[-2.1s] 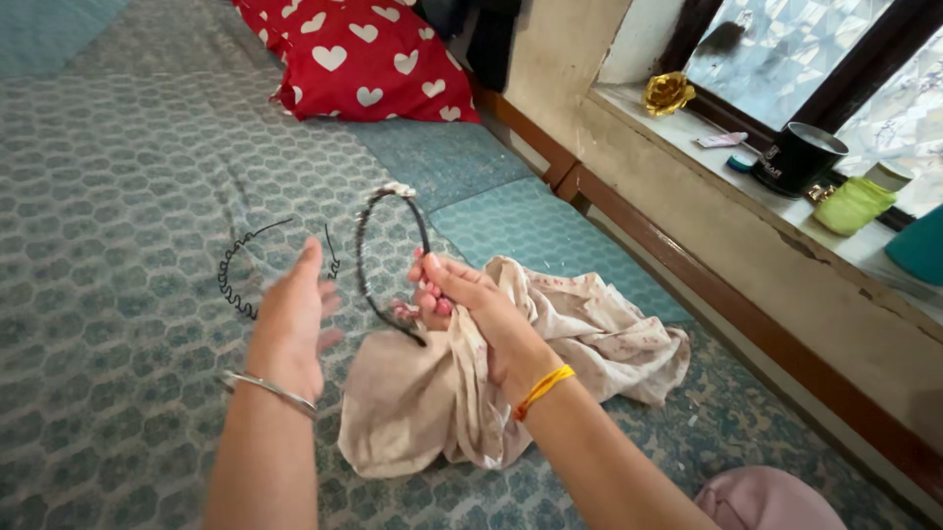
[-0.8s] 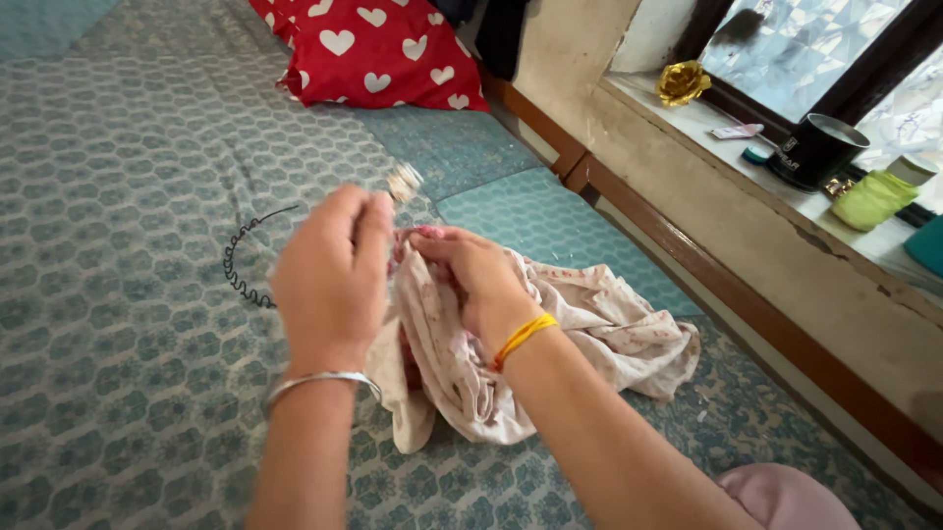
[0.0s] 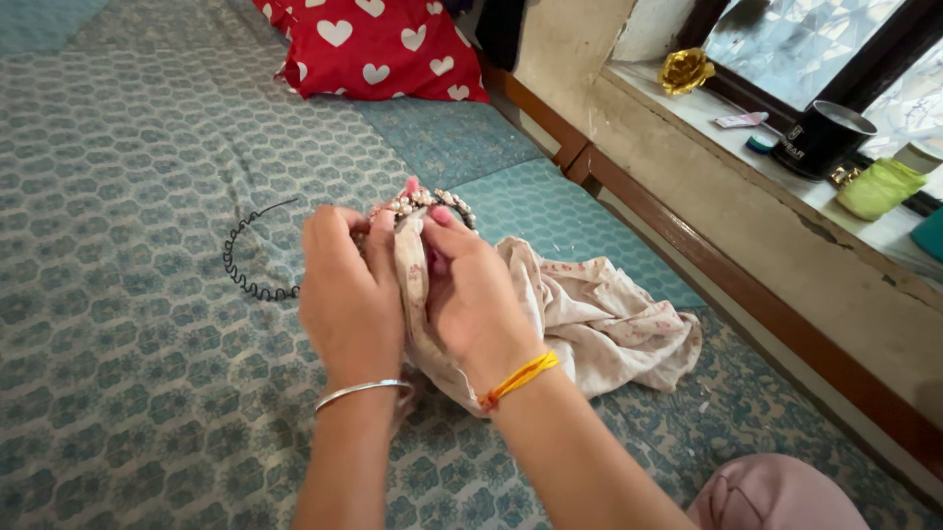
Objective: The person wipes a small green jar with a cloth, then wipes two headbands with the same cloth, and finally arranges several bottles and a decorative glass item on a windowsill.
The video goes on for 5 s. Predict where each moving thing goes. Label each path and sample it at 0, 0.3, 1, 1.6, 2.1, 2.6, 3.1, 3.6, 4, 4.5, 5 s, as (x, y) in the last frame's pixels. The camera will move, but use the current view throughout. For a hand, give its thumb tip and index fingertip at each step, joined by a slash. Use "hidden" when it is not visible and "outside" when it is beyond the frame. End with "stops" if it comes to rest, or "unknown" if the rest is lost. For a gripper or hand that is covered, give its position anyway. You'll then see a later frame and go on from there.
pearl-beaded headband: (427, 202) (424, 208) (394, 193) (370, 182) (399, 211) (395, 205) (409, 223) (404, 218) (445, 219) (442, 227) (395, 189)
cream cloth with pink pompoms: (553, 317) (545, 320) (543, 339) (530, 348) (528, 333) (532, 329) (532, 336) (529, 341) (542, 342) (544, 344) (503, 362)
left hand: (385, 216)/(362, 232) (383, 213)/(367, 234) (349, 199)/(343, 218) (333, 180)/(323, 206) (387, 194)/(388, 197) (377, 193)/(393, 200) (393, 207)/(401, 228) (390, 198)/(388, 235) (427, 209)/(428, 234) (430, 198)/(434, 198) (362, 182)/(369, 178)
right hand: (432, 221)/(426, 207) (417, 234)/(410, 216) (368, 286)/(351, 266) (420, 297)/(394, 290) (424, 222)/(416, 210) (437, 217)/(431, 206) (413, 240)/(442, 206) (413, 247)/(439, 236) (435, 234)/(453, 245) (437, 290)/(432, 284) (409, 278)/(427, 291)

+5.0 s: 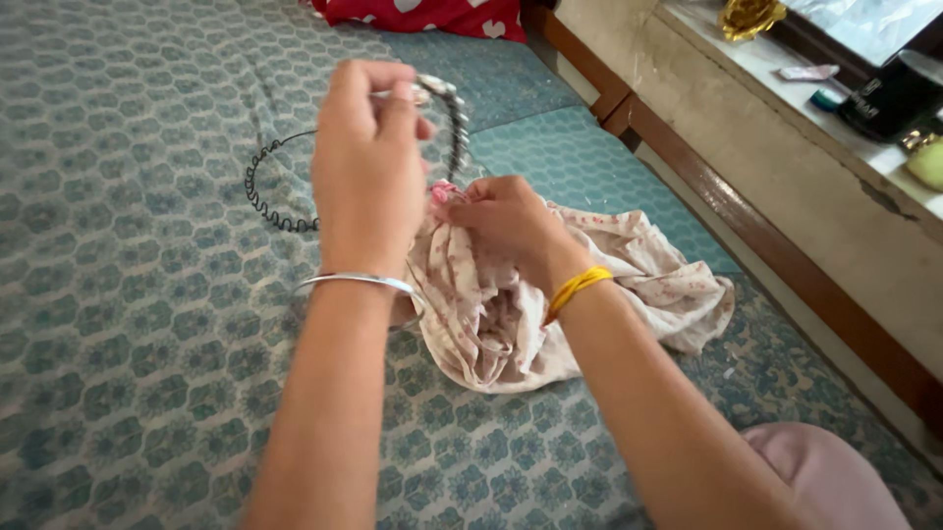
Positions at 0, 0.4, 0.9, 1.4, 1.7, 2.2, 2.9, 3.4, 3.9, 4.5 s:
pearl-beaded headband: (442, 97) (427, 110) (408, 125) (430, 153) (419, 153) (409, 150) (392, 143) (396, 146) (399, 132) (406, 154)
cream cloth with pink pompoms: (538, 302) (596, 262) (588, 270) (572, 277) (564, 277) (530, 285) (520, 292) stops
left hand: (406, 85)/(414, 83) (431, 133)/(424, 122) (444, 112)/(427, 118) (416, 140)/(426, 145) (415, 117)/(405, 127) (406, 123)/(408, 147) (376, 120)/(386, 142) (358, 81)/(391, 139) (342, 53)/(363, 129) (411, 111)/(425, 161)
right hand: (444, 208)/(462, 224) (457, 96)/(465, 81) (468, 96)/(463, 98) (447, 126)/(442, 126) (436, 135)/(447, 136) (429, 135)/(433, 133) (415, 131)/(420, 134) (425, 131)/(432, 134) (439, 114)/(445, 118) (445, 126)/(441, 123)

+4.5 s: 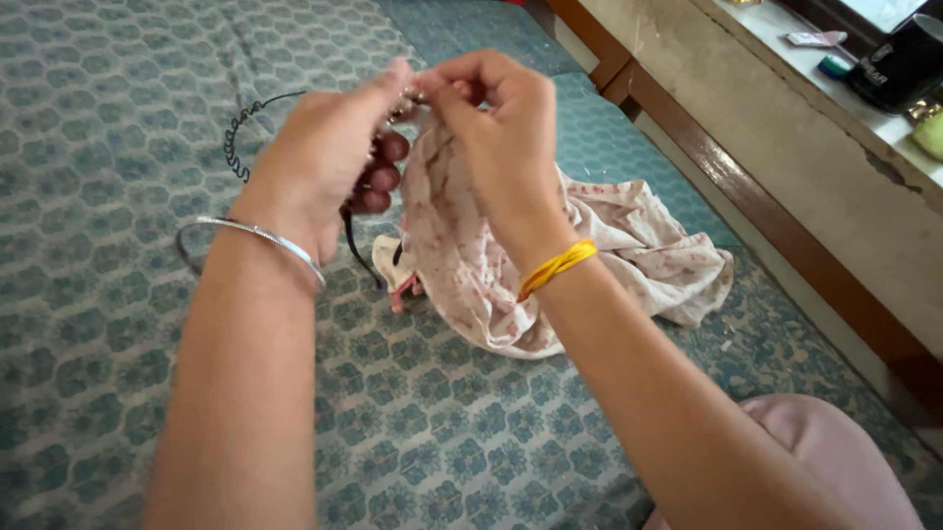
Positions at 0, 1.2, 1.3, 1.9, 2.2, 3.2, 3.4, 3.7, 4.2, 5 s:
pearl-beaded headband: (392, 118) (396, 116) (408, 120) (400, 108) (406, 116) (419, 87) (428, 56) (427, 72) (418, 104) (393, 106)
cream cloth with pink pompoms: (508, 265) (562, 232) (564, 239) (576, 234) (599, 226) stops
left hand: (397, 68)/(413, 125) (394, 112)/(398, 130) (397, 126)/(406, 124) (409, 127)/(402, 102) (414, 137)/(402, 119) (450, 100)/(410, 33) (459, 70)/(419, 14) (418, 101)/(412, 50) (422, 120)/(425, 66) (404, 119)/(399, 66)
right hand: (434, 87)/(430, 84) (415, 90)/(423, 90) (419, 89)/(431, 91) (440, 106)/(447, 110) (447, 101)/(454, 102) (452, 76)/(458, 91) (467, 77)/(467, 81) (469, 69)/(469, 77) (466, 66)/(470, 74) (435, 86)/(441, 82)

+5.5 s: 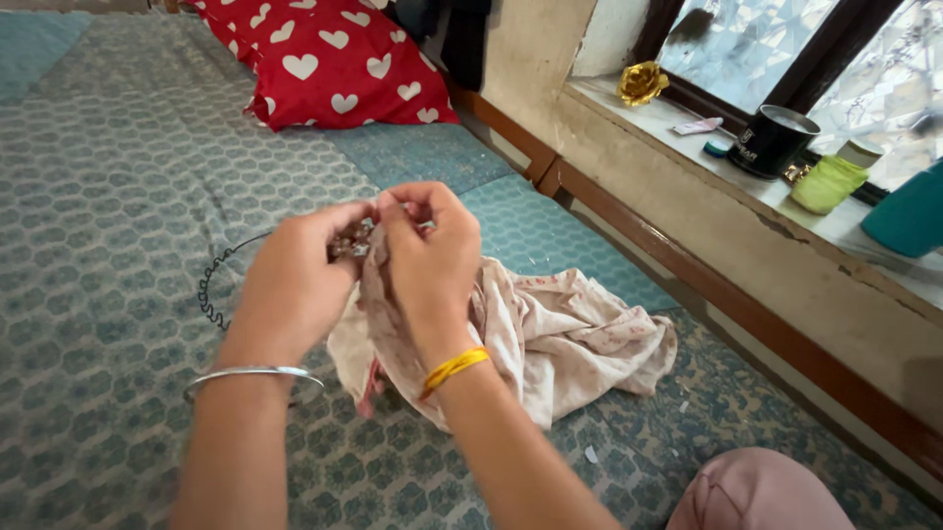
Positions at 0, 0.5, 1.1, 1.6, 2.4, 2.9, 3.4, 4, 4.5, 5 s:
pearl-beaded headband: (352, 241) (372, 179) (351, 189) (352, 185) (228, 204) (360, 180) (384, 176) (571, 58) (720, 92) (806, 54)
cream cloth with pink pompoms: (508, 339) (509, 330) (515, 323) (515, 335) (458, 327) (507, 333) (478, 320) stops
left hand: (349, 254)/(369, 204) (339, 198)/(337, 158) (354, 208)/(345, 191) (346, 181)/(341, 153) (352, 150)/(318, 140) (349, 145)/(333, 140) (379, 146)/(352, 161) (519, 81)/(519, 64) (674, 100)/(674, 84) (764, 57)/(766, 43)
right hand: (377, 200)/(381, 196) (353, 212)/(367, 204) (364, 229)/(366, 217) (386, 195)/(393, 196) (376, 158)/(374, 156) (389, 234)/(387, 230) (399, 210)/(397, 198) (622, 122)/(616, 111) (767, 134)/(768, 121) (836, 112)/(844, 102)

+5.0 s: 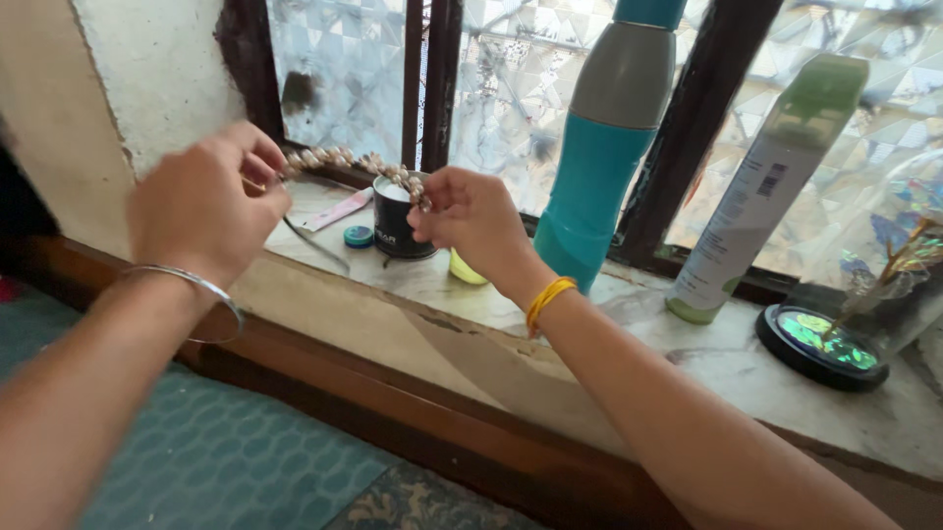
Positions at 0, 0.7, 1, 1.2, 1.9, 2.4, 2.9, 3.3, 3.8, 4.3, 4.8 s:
pearl-beaded headband: (348, 162) (282, 200) (296, 208) (291, 216) (298, 213) (289, 232) stops
left hand: (276, 191)/(271, 171) (221, 206)/(223, 189) (260, 227)/(226, 175) (270, 226)/(224, 176) (285, 227)/(250, 204) (237, 272)/(235, 237) outside outside unknown
right hand: (413, 222)/(419, 205) (329, 211)/(332, 194) (327, 212)/(329, 194) (323, 221)/(332, 215) (341, 210)/(342, 200) (313, 221)/(300, 208) outside outside unknown

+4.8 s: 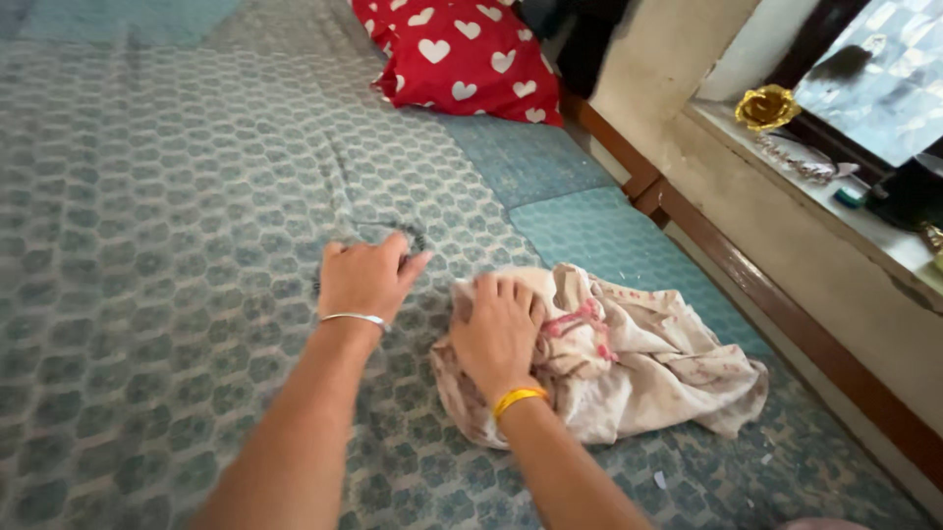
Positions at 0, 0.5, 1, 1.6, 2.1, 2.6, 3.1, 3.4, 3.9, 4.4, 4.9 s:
black wavy wire headband: (405, 240) (343, 295) (319, 272) (378, 271) (420, 269) (445, 301) (436, 325) (455, 301) (423, 200) (429, 194) (426, 174)
cream cloth with pink pompoms: (597, 358) (585, 359) (572, 352) (578, 350) (567, 351) (576, 351) (576, 351) (576, 346) (564, 344) (554, 348) (579, 347)
left hand: (425, 256)/(401, 267) (438, 194)/(436, 253) (413, 156)/(398, 215) (463, 140)/(442, 217) (415, 130)/(400, 180) (405, 114)/(377, 170) (448, 101)/(432, 190) (437, 111)/(430, 192) (396, 106)/(395, 184) (437, 155)/(414, 213) (434, 143)/(406, 163)
right hand: (464, 311)/(476, 285) (463, 250)/(454, 225) (466, 255)/(457, 232) (456, 204)/(442, 231) (455, 243)/(458, 229) (439, 203)/(447, 224) (471, 201)/(431, 216) (483, 231)/(481, 250) (481, 250)/(461, 266) (479, 242)/(469, 263) (476, 213)/(469, 220)

